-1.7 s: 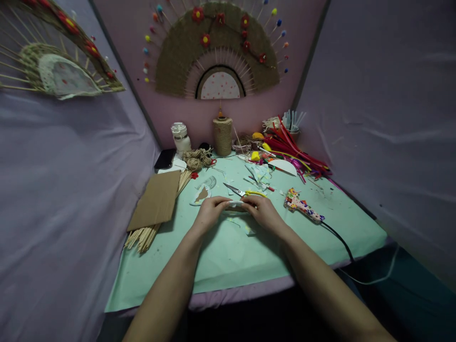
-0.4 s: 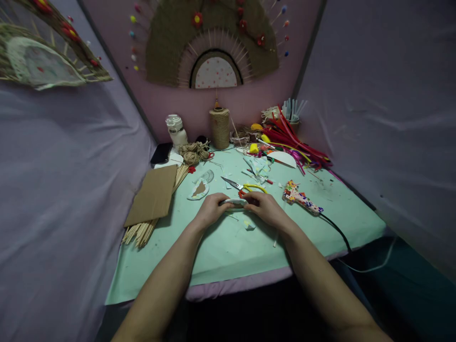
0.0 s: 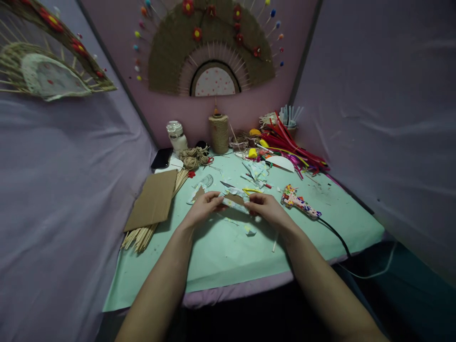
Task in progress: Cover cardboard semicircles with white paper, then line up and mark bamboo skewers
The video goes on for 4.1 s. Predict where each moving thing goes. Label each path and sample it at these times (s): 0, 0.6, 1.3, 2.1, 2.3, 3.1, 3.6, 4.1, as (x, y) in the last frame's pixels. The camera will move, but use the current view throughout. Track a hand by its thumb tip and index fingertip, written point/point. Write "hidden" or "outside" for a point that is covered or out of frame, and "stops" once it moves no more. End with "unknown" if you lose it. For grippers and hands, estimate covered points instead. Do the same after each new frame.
paper-covered cardboard semicircle: (236, 201) (227, 195) (233, 198) (238, 200) (238, 200) (238, 201) (238, 204) (240, 217)
colorful patterned glue gun: (299, 203) (291, 195) (288, 199) (249, 219) (250, 220) (251, 220) (252, 219) (259, 219)
left hand: (227, 198)/(226, 198) (223, 198)/(221, 183) (225, 202)/(227, 187) (232, 208)/(237, 190) (232, 208)/(238, 191) (233, 209)/(238, 193) (235, 209)/(239, 194) (237, 217)/(244, 204)
right hand: (245, 203)/(247, 204) (282, 196)/(281, 187) (283, 211)/(283, 201) (263, 224)/(252, 213) (266, 224)/(253, 214) (270, 225)/(255, 215) (264, 225)/(256, 218) (261, 226)/(262, 227)

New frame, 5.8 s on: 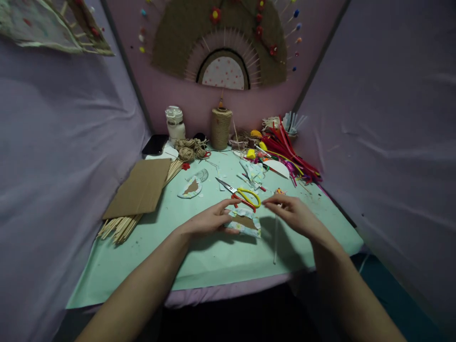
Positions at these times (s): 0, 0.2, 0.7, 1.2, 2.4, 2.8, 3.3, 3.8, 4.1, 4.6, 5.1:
paper-covered cardboard semicircle: hidden (242, 223) (244, 221) (241, 216) (205, 185) (211, 188) (230, 191) (192, 167) stops
scissors with red and yellow handles: (238, 194) (238, 194) (238, 194) (238, 194) (238, 194) (238, 194) (238, 194) (238, 194) (235, 194) (238, 184) (249, 161)
right hand: (269, 203)/(265, 204) (246, 211)/(245, 214) (248, 213)/(246, 213) (248, 209)/(249, 213) (233, 208)/(233, 186) (217, 200)/(222, 168) (229, 196)/(233, 178) (272, 171)/(273, 164) (244, 203)/(245, 197) (245, 193)/(247, 186) (255, 171)/(255, 163)

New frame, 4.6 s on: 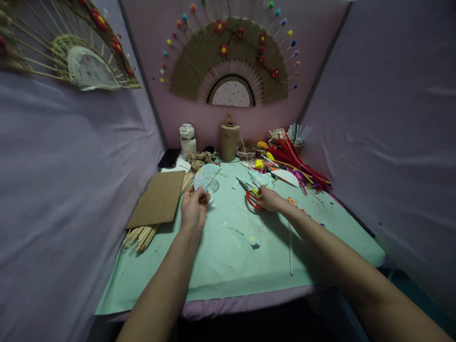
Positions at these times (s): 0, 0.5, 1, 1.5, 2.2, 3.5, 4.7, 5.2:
paper-covered cardboard semicircle: (206, 177) (205, 178) (205, 178) (211, 180) (212, 181) stops
colorful patterned glue gun: (299, 209) (299, 209) (299, 209) (298, 205) (322, 190) stops
scissors with red and yellow handles: (250, 193) (260, 171) (259, 164) (258, 158) stops
pastel patterned paper offcut: (261, 179) (261, 179) (261, 179) (261, 179) (261, 179) (277, 162) (264, 158) (262, 196)
left hand: (205, 187)/(198, 185) (205, 186)/(199, 186) (204, 186)/(199, 187) (209, 188)/(204, 188) stops
right hand: (257, 202)/(257, 195) (265, 180)/(264, 173) unknown

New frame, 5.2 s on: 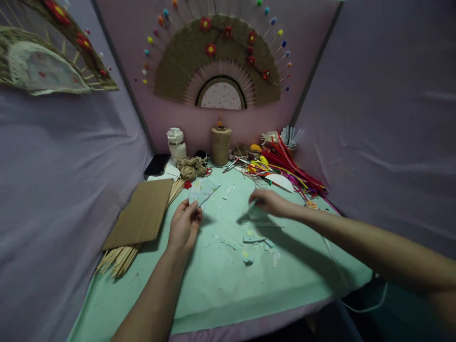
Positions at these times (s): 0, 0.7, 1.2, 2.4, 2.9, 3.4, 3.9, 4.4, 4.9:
paper-covered cardboard semicircle: (203, 192) (196, 192) (200, 191) (209, 197) (211, 197) (221, 201) (226, 209) (238, 202) (228, 211)
paper-covered cardboard semicircle: hidden hidden hidden hidden hidden (188, 214) (188, 214) (213, 212) (225, 222)
pastel patterned paper offcut: (254, 209) (219, 239) hidden (297, 254) (279, 202) (276, 196) (274, 189) stops
left hand: (199, 202)/(193, 202) (194, 201)/(188, 201) (198, 202)/(192, 201) (206, 205)/(200, 205) (207, 206)/(202, 206) (215, 209)/(210, 207) (215, 212)/(209, 203) (214, 213)/(213, 209) (230, 223)/(224, 207)
right hand: (255, 205)/(247, 205) (226, 235)/(217, 240) unknown

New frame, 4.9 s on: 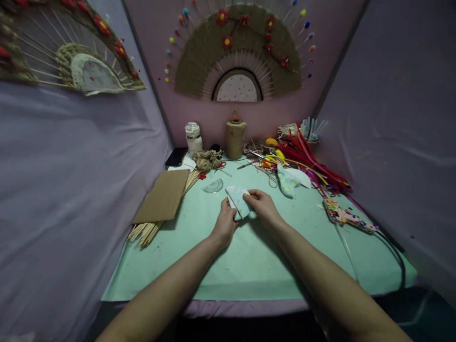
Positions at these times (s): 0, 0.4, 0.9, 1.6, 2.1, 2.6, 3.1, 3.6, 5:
paper-covered cardboard semicircle: (239, 199) (236, 200) (237, 204) (242, 202) (244, 211) (245, 215) stops
paper-covered cardboard semicircle: (234, 208) (232, 206) (237, 207) (242, 205) (244, 218) (245, 223) stops
left hand: (239, 210)/(235, 196) (238, 204)/(232, 195) (238, 207)/(236, 195) (238, 207)/(241, 205) (244, 214)/(241, 207) (241, 216)/(240, 209) (235, 230)/(240, 214) (234, 227)/(240, 218) (236, 227)/(241, 214)
right hand: (242, 194)/(244, 194) (240, 196)/(243, 193) (243, 207)/(239, 201) (248, 216)/(243, 191) (250, 206)/(249, 210) (251, 212)/(250, 207) (258, 224)/(250, 214) (260, 226)/(251, 215) (254, 226)/(246, 210)

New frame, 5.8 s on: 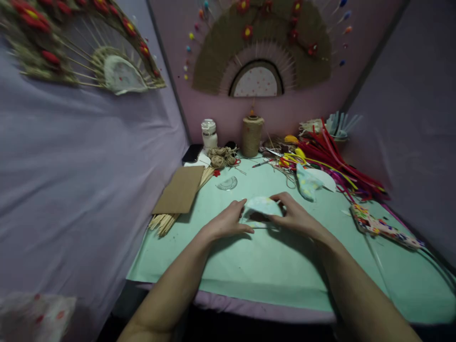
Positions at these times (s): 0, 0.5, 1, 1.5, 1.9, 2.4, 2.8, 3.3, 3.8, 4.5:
paper-covered cardboard semicircle: (262, 207) (283, 197) (281, 196) (281, 196) (281, 196) (281, 196) (281, 196) (281, 196) (281, 196) hidden
brown cardboard sheet: (180, 189) (180, 189) (169, 179) (149, 165) (178, 158) (183, 141) (152, 166) stops
bundle of bamboo skewers: (165, 221) (165, 221) (165, 221) (165, 221) (165, 221) (165, 221) (165, 221) (188, 191) (199, 190) (221, 187)
left hand: (253, 231)/(249, 201) (182, 212)/(194, 214) (179, 203)/(181, 209) (155, 194)/(155, 203) (187, 176)/(188, 178) (191, 162)/(188, 154) (146, 167)/(154, 158) (190, 202)/(185, 193) unknown
right hand: (273, 213)/(271, 200) (285, 199)/(296, 193) (283, 199)/(286, 194) (281, 201)/(285, 195) (281, 201)/(284, 196) (279, 204)/(281, 197) (278, 205)/(281, 198) (279, 205)/(281, 199) (279, 206)/(281, 198) (263, 206)/(260, 199)

